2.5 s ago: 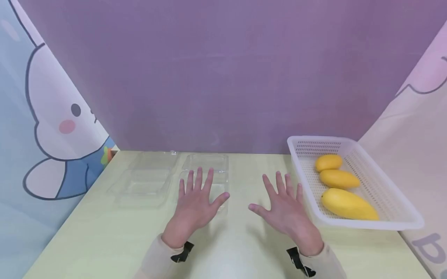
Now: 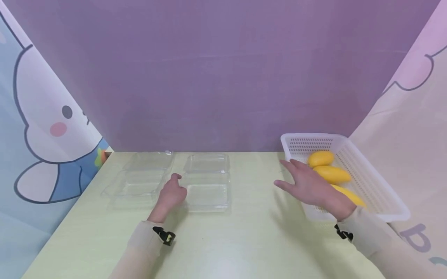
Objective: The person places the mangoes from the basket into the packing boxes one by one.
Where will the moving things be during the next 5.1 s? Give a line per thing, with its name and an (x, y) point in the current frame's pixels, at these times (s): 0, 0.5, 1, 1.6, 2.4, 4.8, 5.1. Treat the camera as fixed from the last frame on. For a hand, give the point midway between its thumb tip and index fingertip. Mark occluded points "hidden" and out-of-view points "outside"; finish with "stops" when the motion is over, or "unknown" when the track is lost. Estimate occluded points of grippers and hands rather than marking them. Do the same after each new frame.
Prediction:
clear plastic clamshell box: (207, 181) (209, 182) (215, 184) (219, 185) (221, 187) stops
left hand: (179, 184) (181, 188) (187, 189) (192, 190) (194, 192) stops
right hand: (277, 172) (283, 171) (293, 166) (304, 161) (314, 163) (322, 169) (321, 165)

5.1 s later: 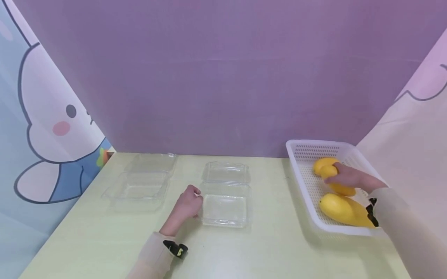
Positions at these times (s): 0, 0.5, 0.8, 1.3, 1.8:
medium yellow mango: (338, 181) (333, 176) (332, 171) (329, 168) (325, 165)
right hand: (327, 173) (320, 171) (321, 166) (317, 161) (315, 157)

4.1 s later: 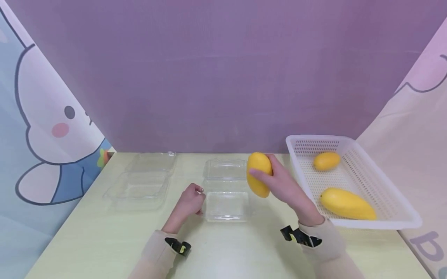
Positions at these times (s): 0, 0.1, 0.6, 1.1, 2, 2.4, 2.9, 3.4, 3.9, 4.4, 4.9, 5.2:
medium yellow mango: (259, 174) (256, 175) (244, 181) (236, 189) (225, 199) (223, 201) (220, 202) stops
right hand: (253, 166) (250, 166) (237, 172) (229, 180) (219, 195) (218, 199) (219, 199) (220, 197) (219, 200) (224, 205) (232, 195) (239, 188)

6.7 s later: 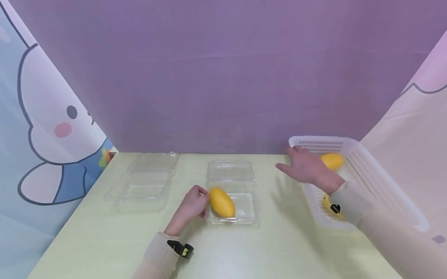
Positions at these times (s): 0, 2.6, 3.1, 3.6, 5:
small yellow mango: (331, 162) hidden (327, 175) hidden (320, 162)

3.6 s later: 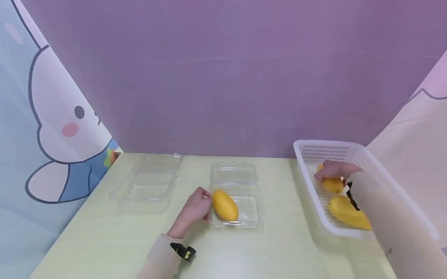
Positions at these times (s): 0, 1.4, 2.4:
small yellow mango: hidden (324, 167) (316, 159)

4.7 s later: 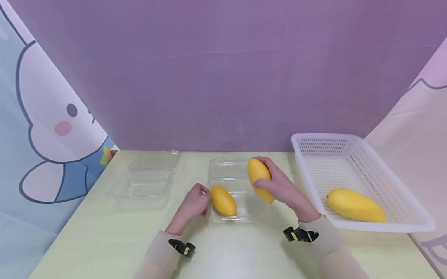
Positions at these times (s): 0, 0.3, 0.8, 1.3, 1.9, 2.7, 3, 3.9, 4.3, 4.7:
small yellow mango: (261, 180) (257, 183) (250, 187) (244, 194) (243, 197) stops
right hand: (254, 171) (249, 175) (242, 179) (235, 188) (233, 191) (238, 180) (244, 167) (258, 177) (256, 170) (257, 163)

